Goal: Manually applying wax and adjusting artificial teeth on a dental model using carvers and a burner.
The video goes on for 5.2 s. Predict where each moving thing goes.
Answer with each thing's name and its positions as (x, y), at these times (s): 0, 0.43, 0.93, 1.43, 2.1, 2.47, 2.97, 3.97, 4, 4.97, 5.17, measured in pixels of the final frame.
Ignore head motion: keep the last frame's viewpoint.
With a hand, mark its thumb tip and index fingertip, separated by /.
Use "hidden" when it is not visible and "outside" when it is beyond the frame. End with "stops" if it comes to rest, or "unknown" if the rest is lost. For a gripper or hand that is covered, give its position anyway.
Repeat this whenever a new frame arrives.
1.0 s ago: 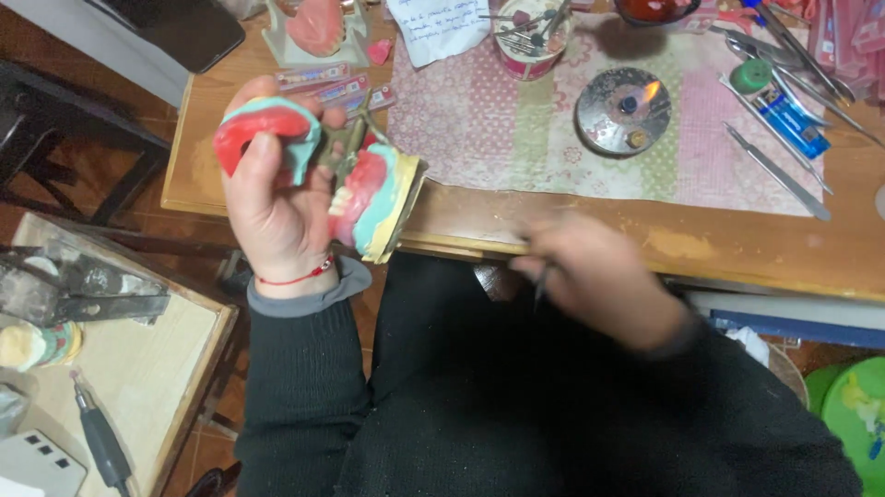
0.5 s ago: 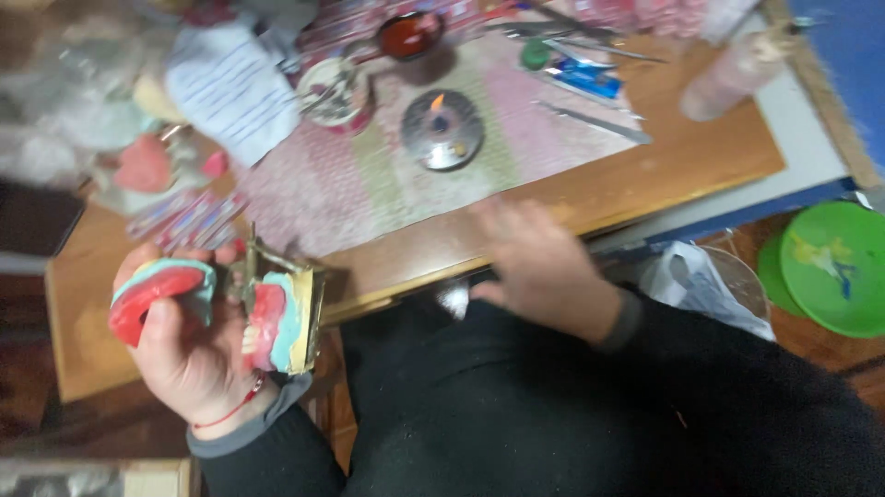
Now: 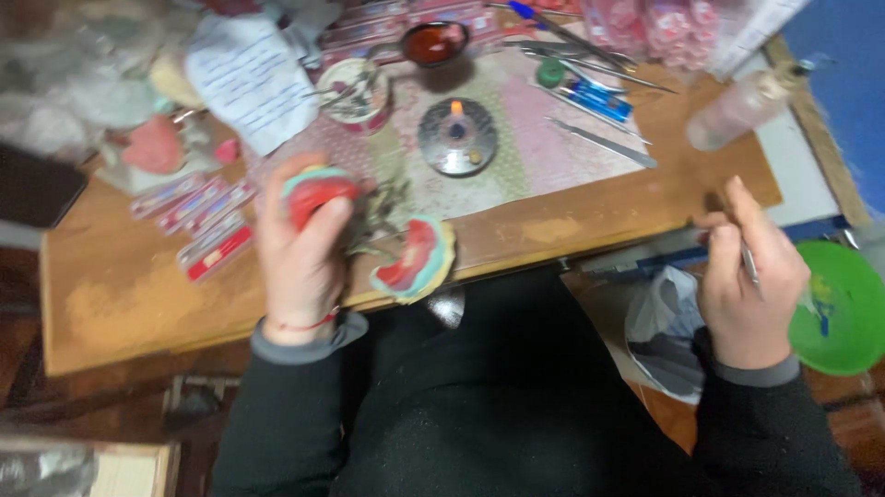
dental model on hinged articulator: (371, 232) (389, 232) (409, 229) (424, 232) (423, 235) (422, 236) (423, 236) (422, 236) (422, 236) (418, 236) (408, 232)
metal wax carver: (748, 260) (543, 143) (549, 150) (552, 148) (545, 147) (546, 147) (545, 149) (543, 148) (543, 148) (469, 208) (420, 244)
left hand: (343, 202)/(319, 159) (375, 207)/(350, 164) (400, 216)/(377, 165) (420, 227)/(388, 172) (422, 232)/(388, 173) stops
right hand: (721, 222)/(726, 193) (523, 127)/(499, 126) (547, 130)/(520, 139) (560, 141)/(532, 140) (555, 142)/(532, 141) (556, 142)/(533, 145) (557, 144)/(535, 150) (555, 144)/(534, 150) (554, 144)/(534, 150) (492, 212)/(476, 198) (440, 272)/(428, 243)

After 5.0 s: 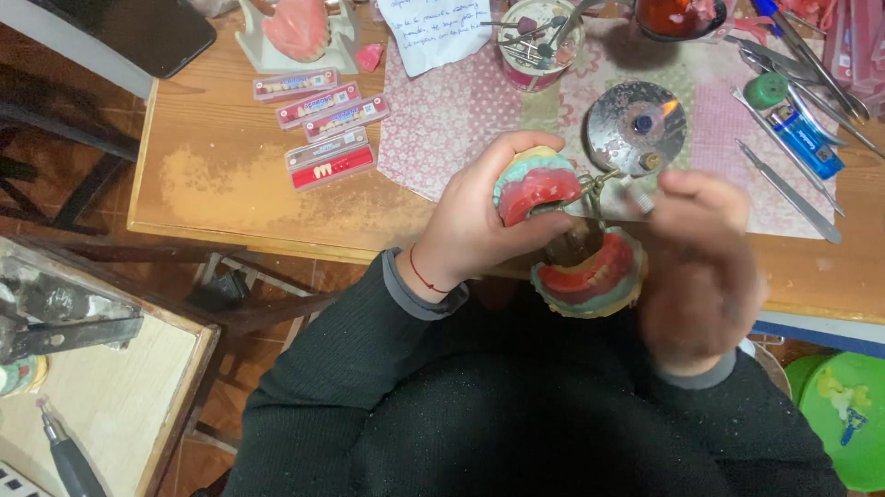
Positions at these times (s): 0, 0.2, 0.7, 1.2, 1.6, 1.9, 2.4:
metal wax carver: (657, 221) (590, 247) (576, 252) (576, 256) (574, 250) stops
left hand: (568, 223)/(554, 142) (563, 224)/(554, 143) (558, 224)/(552, 145) (550, 222)/(550, 141) (557, 221)/(551, 141) stops
right hand: (696, 239)/(666, 211) (612, 291)/(593, 246) (580, 300)/(572, 256) (572, 299)/(563, 259) (568, 294)/(563, 252) (581, 286)/(571, 251) (593, 279)/(574, 250)

